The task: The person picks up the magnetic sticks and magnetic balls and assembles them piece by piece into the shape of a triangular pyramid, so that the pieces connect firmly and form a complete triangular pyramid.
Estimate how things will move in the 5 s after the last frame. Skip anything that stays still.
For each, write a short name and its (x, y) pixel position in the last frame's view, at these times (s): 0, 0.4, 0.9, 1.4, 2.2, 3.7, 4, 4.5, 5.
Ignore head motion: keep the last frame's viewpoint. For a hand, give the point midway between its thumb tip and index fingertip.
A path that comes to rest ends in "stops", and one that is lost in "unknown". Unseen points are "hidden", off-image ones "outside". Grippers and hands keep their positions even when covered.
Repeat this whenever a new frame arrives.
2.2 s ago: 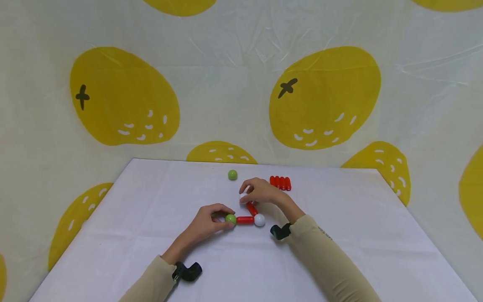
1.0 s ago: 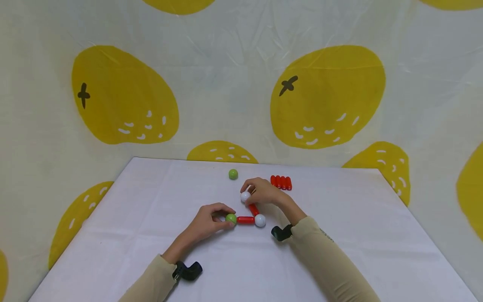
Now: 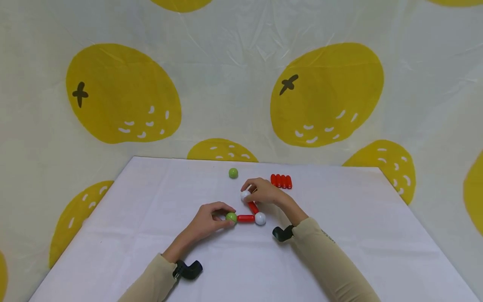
right hand: (247, 196) (247, 197) (250, 196) (249, 196) (256, 195) (259, 200) (262, 200) (270, 197) (287, 183)

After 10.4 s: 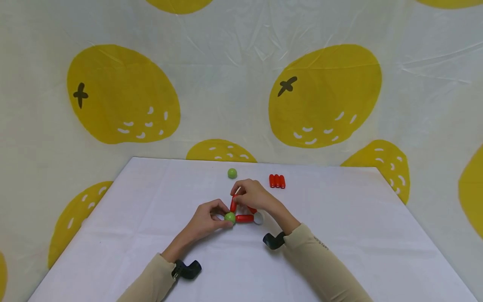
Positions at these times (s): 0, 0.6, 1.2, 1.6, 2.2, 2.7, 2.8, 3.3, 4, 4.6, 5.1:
right hand: (237, 199) (238, 197) (257, 202) (254, 205) (254, 204) (254, 202) (254, 202) (253, 202) (254, 202) (255, 202) (265, 190)

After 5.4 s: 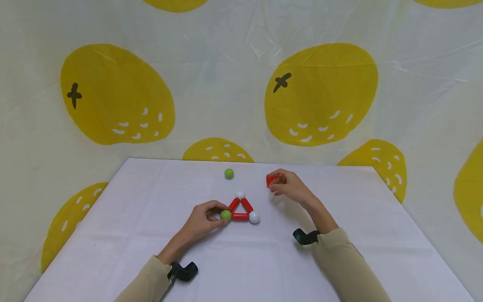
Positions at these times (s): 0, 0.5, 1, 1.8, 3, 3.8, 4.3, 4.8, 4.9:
red magnetic stick: (280, 181) (280, 181) (280, 182) (283, 182) (254, 205) (250, 206) stops
right hand: (274, 182) (285, 175) (284, 179) (286, 179) (256, 204) (252, 205) (249, 204) stops

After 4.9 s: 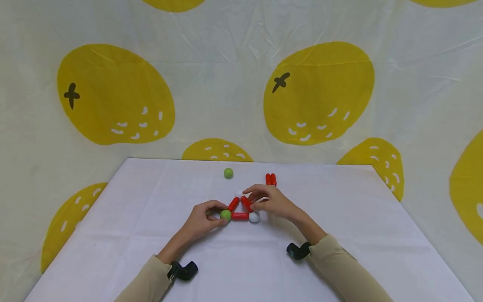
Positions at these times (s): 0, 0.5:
right hand: (251, 200) (271, 180)

